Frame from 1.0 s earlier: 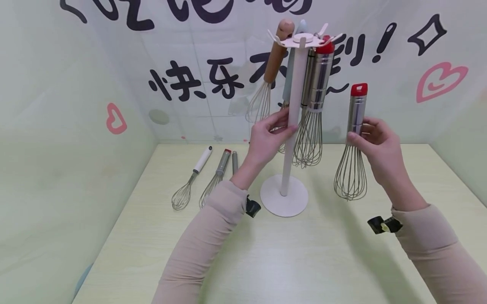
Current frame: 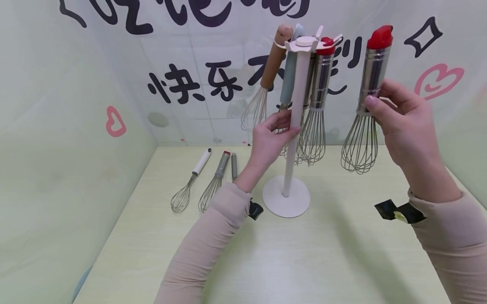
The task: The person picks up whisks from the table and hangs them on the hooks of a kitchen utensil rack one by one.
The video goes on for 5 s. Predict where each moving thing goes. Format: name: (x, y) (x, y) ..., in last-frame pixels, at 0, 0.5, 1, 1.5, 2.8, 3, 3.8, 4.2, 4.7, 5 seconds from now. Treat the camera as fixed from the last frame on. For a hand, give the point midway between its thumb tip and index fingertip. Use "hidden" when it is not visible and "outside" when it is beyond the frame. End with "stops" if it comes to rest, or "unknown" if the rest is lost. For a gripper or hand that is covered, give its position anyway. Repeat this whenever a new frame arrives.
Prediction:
large steel whisk with red cap: (368, 103) (364, 104) (359, 108) (350, 110) (322, 110) stops
left hand: (289, 121) (289, 123) (289, 123) (289, 124) (288, 125) (288, 125) (285, 129) (282, 134) (266, 146) (253, 149)
right hand: (360, 91) (357, 89) (351, 90) (341, 94) (315, 105) (315, 105) (320, 101) (329, 91) (343, 63) (338, 48)

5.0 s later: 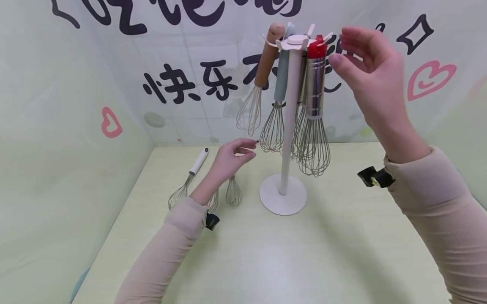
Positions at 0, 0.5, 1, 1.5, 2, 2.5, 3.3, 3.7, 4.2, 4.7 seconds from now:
white-handled whisk: (188, 179) (188, 179) (188, 179) (188, 179) (188, 179) (191, 176) (191, 178) (190, 176) (188, 171) (191, 161)
left hand: (249, 148) (228, 149) (213, 153) (200, 159) (187, 168) (185, 173) (185, 175) (186, 172) (185, 164) (188, 154)
right hand: (329, 46) (309, 35) (305, 35) (306, 37) (306, 40) stops

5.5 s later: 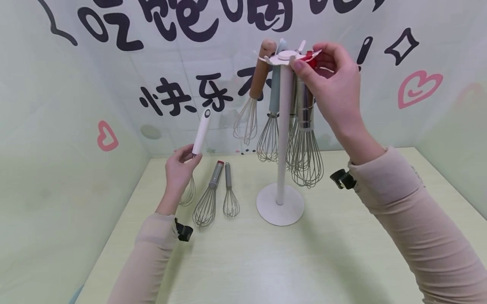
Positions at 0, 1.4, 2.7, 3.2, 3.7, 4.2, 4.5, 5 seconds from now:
white-handled whisk: (195, 157) (213, 139) (228, 122) (231, 116) (234, 113) (237, 114) (236, 114) (232, 113)
left hand: (191, 150) (208, 131) (222, 115) (225, 112) (227, 110) (229, 111) (228, 110) (224, 109)

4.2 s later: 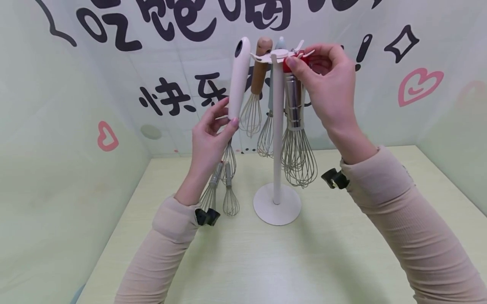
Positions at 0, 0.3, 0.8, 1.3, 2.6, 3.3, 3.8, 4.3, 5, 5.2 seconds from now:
white-handled whisk: (234, 113) (233, 113) (227, 113) (233, 115) (245, 109) (248, 104) stops
left hand: (227, 110) (226, 110) (222, 108) (229, 112) (234, 123) (215, 142) (201, 159) (198, 171) (204, 177) (204, 178)

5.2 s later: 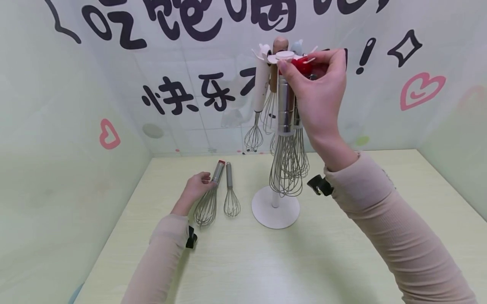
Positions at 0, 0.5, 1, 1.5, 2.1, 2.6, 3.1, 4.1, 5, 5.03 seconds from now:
medium steel whisk with red cap: (212, 191) (211, 190) (210, 191) (208, 191) (204, 189) (203, 184) (205, 176) (213, 154) (219, 133) (220, 132)
left hand: (206, 178) (208, 179) (206, 181) (204, 181) (199, 178) (198, 173) (200, 166) (209, 144) (213, 123) (213, 123)
right hand: (287, 60) (288, 60) (292, 61) (299, 55) (299, 53) (296, 55) (296, 56) (291, 58) stops

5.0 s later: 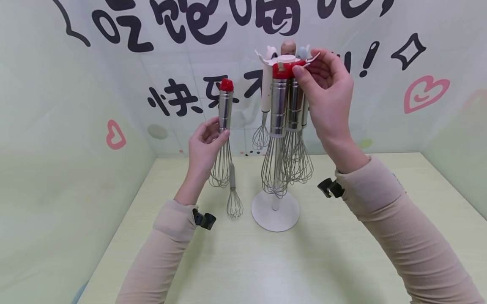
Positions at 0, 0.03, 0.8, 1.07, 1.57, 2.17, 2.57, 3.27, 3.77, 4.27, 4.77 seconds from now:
medium steel whisk with red cap: (224, 133) (224, 133) (227, 125) (229, 123) (231, 116) (236, 109) (232, 106) (232, 105) (232, 103) (248, 110) (261, 117)
left hand: (217, 124) (217, 124) (220, 115) (222, 113) (225, 106) (230, 100) (227, 97) (227, 97) (229, 96) (242, 105) (249, 109)

